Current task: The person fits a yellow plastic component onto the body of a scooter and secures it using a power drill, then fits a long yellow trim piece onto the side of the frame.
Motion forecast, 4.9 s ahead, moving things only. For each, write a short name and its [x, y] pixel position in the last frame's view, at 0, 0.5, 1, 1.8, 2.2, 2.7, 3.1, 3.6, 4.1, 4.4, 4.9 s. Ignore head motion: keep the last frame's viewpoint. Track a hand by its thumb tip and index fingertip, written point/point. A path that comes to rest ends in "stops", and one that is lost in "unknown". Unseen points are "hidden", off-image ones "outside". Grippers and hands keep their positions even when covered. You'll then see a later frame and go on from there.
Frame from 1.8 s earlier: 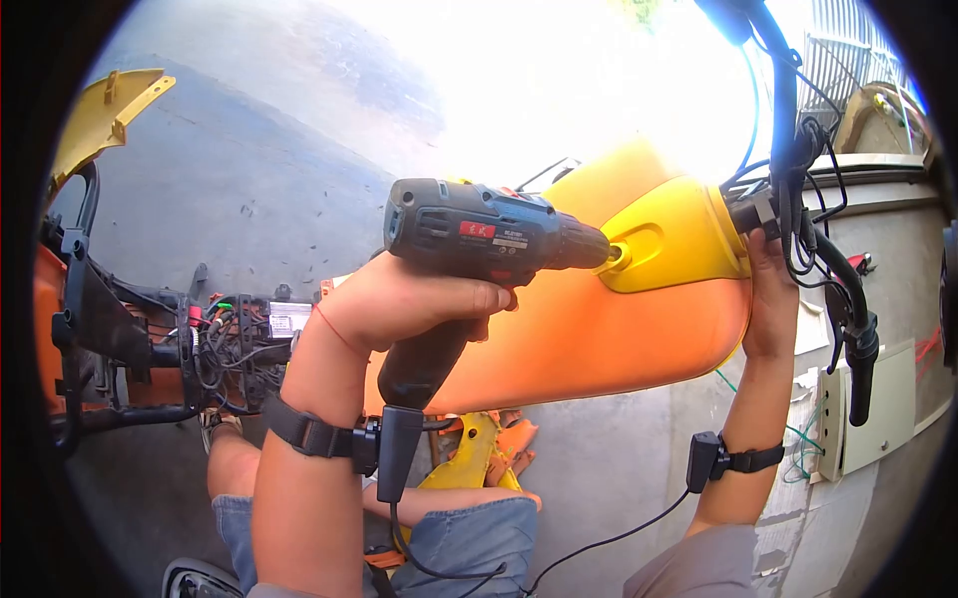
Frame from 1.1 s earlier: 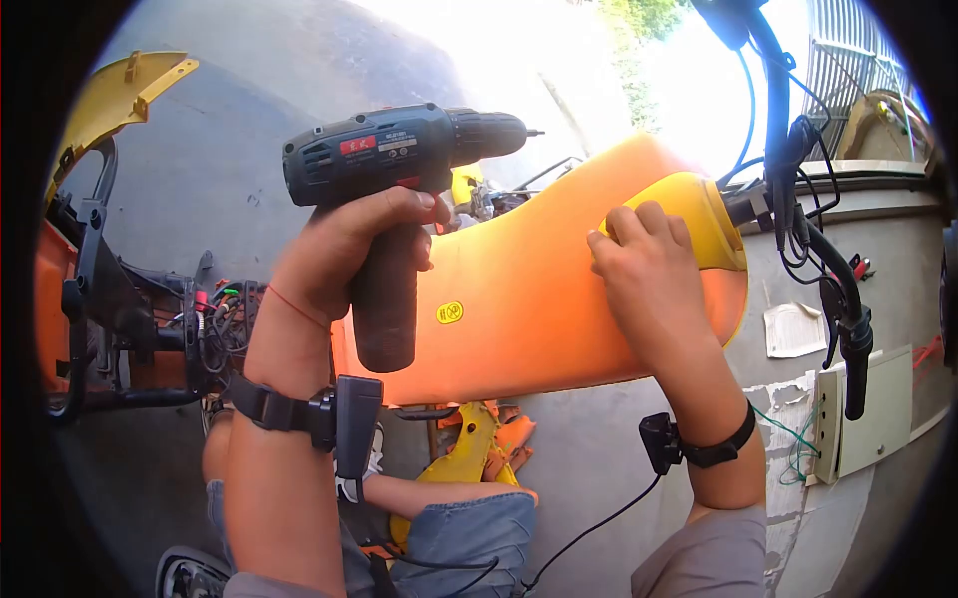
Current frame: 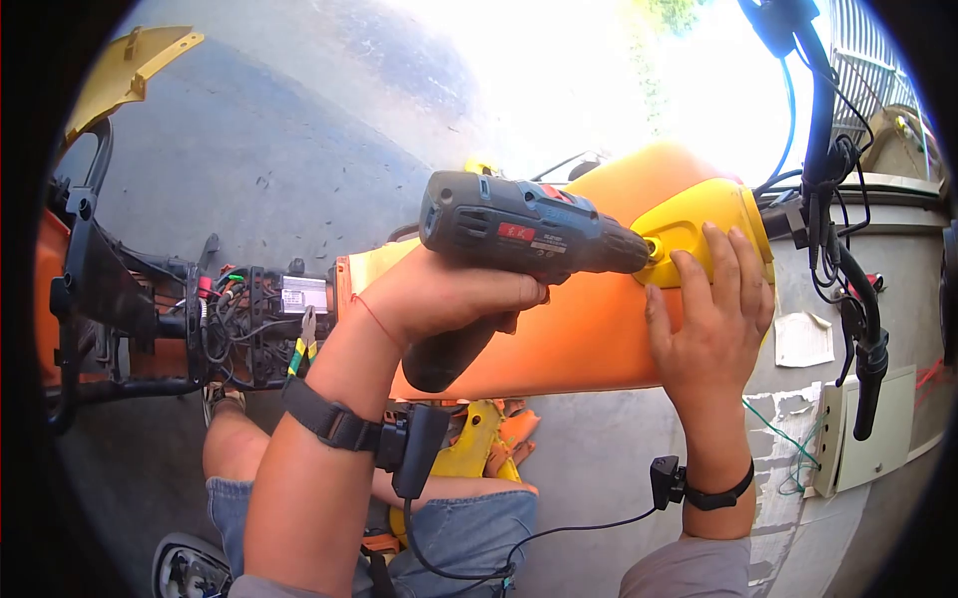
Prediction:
blue-grey cordless drill: [516, 235] [515, 230] [521, 228] [545, 301] [541, 300] [542, 278] [542, 275] [481, 225] [482, 226] [472, 222] [784, 518]
left hand: [544, 288]/[551, 274] [547, 280]/[547, 261] [564, 295]/[553, 241] [534, 308]/[555, 255] [525, 279]/[566, 239] [540, 284]/[573, 233] [547, 295]/[577, 238] [509, 293]/[505, 246] [498, 286]/[504, 237] [495, 280]/[506, 229] [723, 531]/[752, 481]

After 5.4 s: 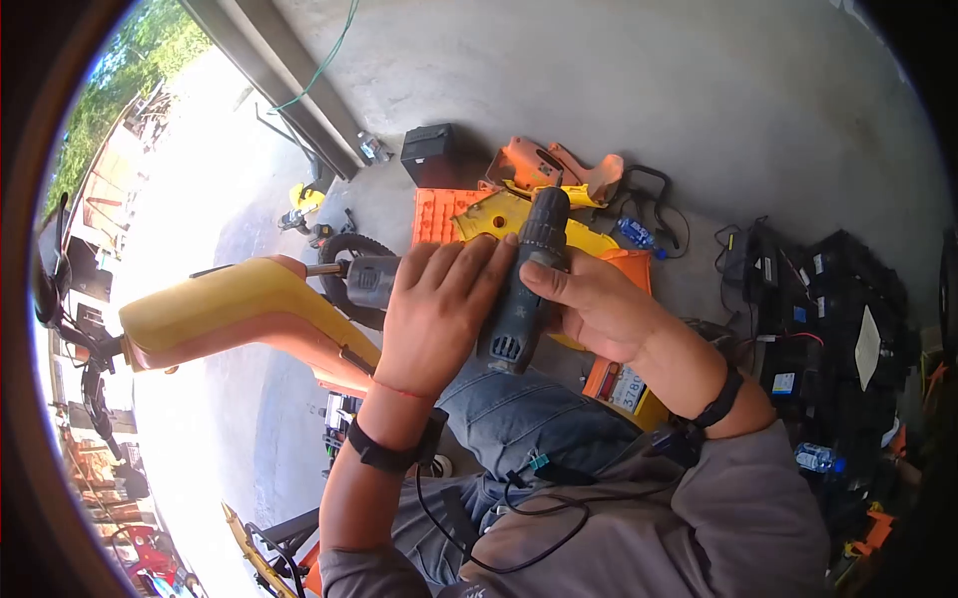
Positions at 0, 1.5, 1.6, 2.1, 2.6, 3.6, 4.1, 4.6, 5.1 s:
blue-grey cordless drill: [516, 292] [446, 265] [421, 265] [413, 405] [425, 427] [418, 432] [378, 426] [445, 427] [453, 386]
thin metal driver bit: hidden [436, 200] [415, 181] [373, 319] [376, 369] [365, 379] hidden hidden hidden
left hand: [483, 292]/[509, 241] [320, 459]/[293, 432] [354, 406]/[314, 359] [389, 417]/[372, 403] [415, 439]/[402, 427] [410, 435]/[394, 424] [372, 434]/[348, 411] outside [558, 569]/[563, 566]
right hand: [536, 267]/[504, 256] [441, 275]/[442, 246] [415, 281]/[415, 242] [364, 343]/[375, 357] [378, 404]/[381, 406] [370, 416]/[372, 420] [386, 434]/[378, 420] [412, 422]/[405, 415] [437, 393]/[435, 388]

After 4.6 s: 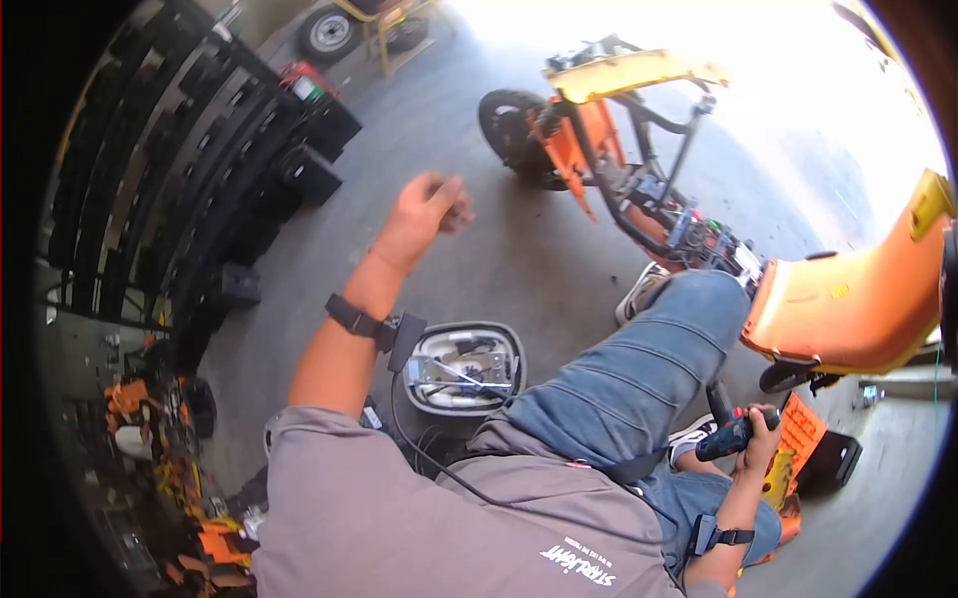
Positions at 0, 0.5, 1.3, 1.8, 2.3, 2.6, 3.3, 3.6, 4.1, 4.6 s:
blue-grey cordless drill: [729, 435] [735, 440] [735, 430] [734, 422] [799, 403] [800, 425] [806, 475] [800, 472] stops
short metal screwdriver bit: hidden hidden hidden hidden [829, 398] [831, 431] [830, 488] [820, 483] stops
left hand: [458, 179]/[461, 195] [452, 364]/[451, 368] [477, 353]/[478, 356] [512, 297]/[507, 293] [829, 385]/[837, 380] [814, 432]/[822, 429] [789, 443]/[818, 443] [774, 450]/[805, 445] [764, 450]/[786, 448] [787, 430]/[804, 435]
right hand: [753, 411]/[760, 407] [737, 419]/[742, 420] [716, 434]/[720, 429] [740, 411]/[750, 410] [786, 403]/[795, 401] [789, 427]/[800, 419] [814, 485]/[825, 481] [803, 481]/[812, 477] [797, 481]/[808, 479] [810, 473]/[821, 472]

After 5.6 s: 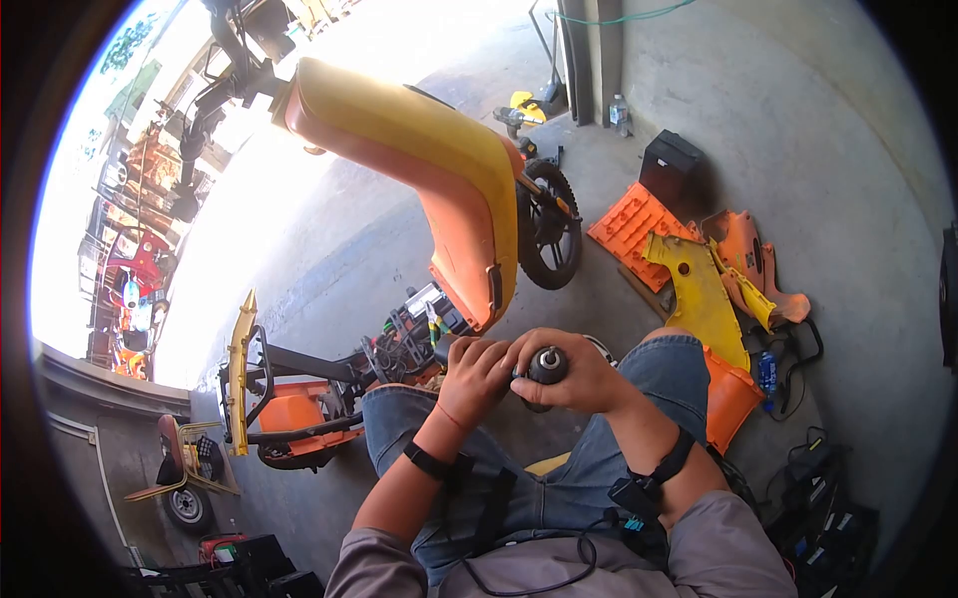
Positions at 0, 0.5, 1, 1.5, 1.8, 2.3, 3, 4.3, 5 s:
blue-grey cordless drill: [542, 374] [544, 387] [547, 397] [545, 402] [511, 377] [295, 262] [306, 246] [308, 233] [302, 229]
short metal screwdriver bit: [551, 357] [562, 357] [564, 323] [450, 263] [382, 228] [291, 181] hidden hidden hidden
left hand: [509, 374]/[516, 349] [514, 377]/[521, 354] [522, 388]/[531, 365] [517, 395]/[522, 362] [484, 374]/[487, 344] [302, 261]/[309, 242] [301, 246]/[315, 233] [303, 238]/[312, 224] [301, 237]/[302, 220]
right hand: [519, 387]/[524, 368] [529, 372]/[528, 359] [537, 330]/[533, 321] [560, 294]/[556, 290] [551, 252]/[522, 259] [412, 140]/[421, 125] [275, 173]/[271, 171] [297, 167]/[298, 166] [295, 167]/[294, 164]

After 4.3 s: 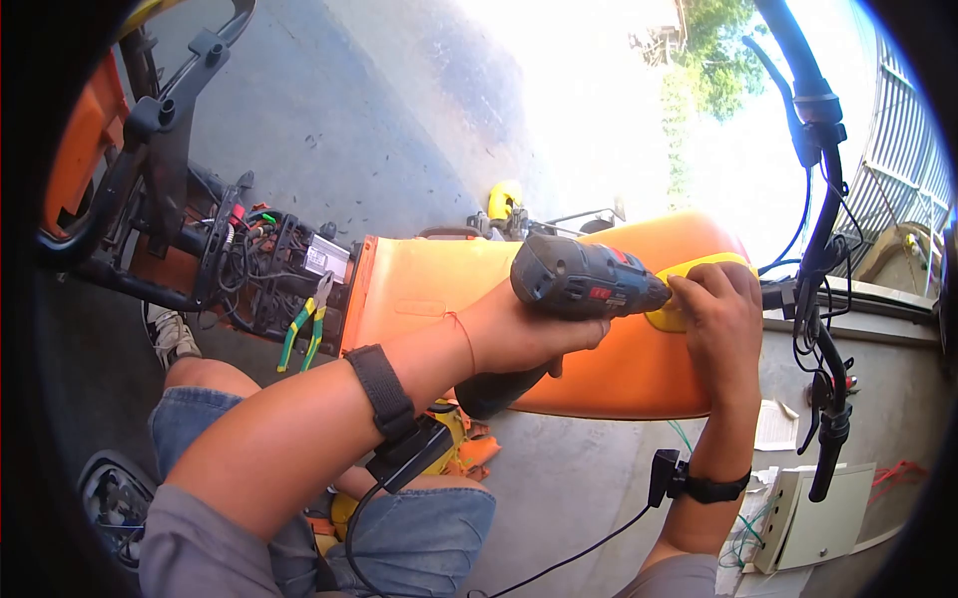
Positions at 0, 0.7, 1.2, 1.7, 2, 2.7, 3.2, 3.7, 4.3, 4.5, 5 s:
blue-grey cordless drill: [581, 284] [593, 274] [600, 266] [595, 264] [600, 264] [600, 263] [588, 264] [553, 259] [559, 260] [569, 262] [581, 270]
short metal screwdriver bit: hidden hidden hidden hidden hidden hidden [684, 298] [656, 289] [655, 293] hidden hidden
left hand: [603, 330]/[603, 314] [602, 318]/[616, 297] [597, 316]/[610, 288] [606, 327]/[610, 311] [611, 318]/[610, 305] [616, 317]/[611, 307] [621, 307]/[607, 314] [587, 298]/[580, 304] [591, 316]/[585, 311] [601, 316]/[595, 312] [609, 327]/[604, 319]
right hand: [685, 300]/[680, 285] [688, 297]/[687, 285] [696, 301]/[688, 285] [847, 453]/[850, 449] [847, 441]/[831, 442] [849, 441]/[834, 444] [851, 439]/[836, 444] [690, 296]/[695, 268] [696, 288]/[692, 278] [689, 294]/[686, 280] [689, 293]/[685, 278]

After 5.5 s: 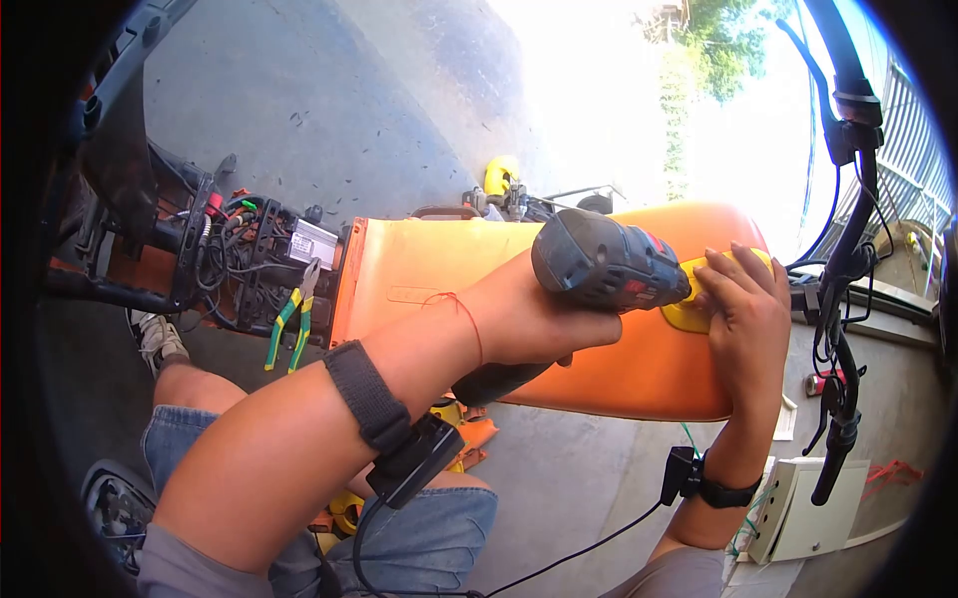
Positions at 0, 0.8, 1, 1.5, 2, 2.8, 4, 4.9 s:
blue-grey cordless drill: [603, 266] [607, 268] [614, 260] [637, 235] [630, 237] [603, 249] [649, 273] [851, 458]
left hand: [627, 322]/[631, 303] [602, 324]/[630, 294] [594, 309]/[645, 290] [616, 300]/[654, 279] [633, 301]/[649, 281] [628, 321]/[623, 306] [662, 347]/[659, 314] [794, 491]/[807, 411]
right hand: [713, 292]/[707, 275] [712, 292]/[706, 274] [712, 293]/[706, 274] [709, 292]/[706, 276] [708, 289]/[705, 275] [709, 293]/[709, 272] [829, 455]/[836, 455] [830, 464]/[835, 455]

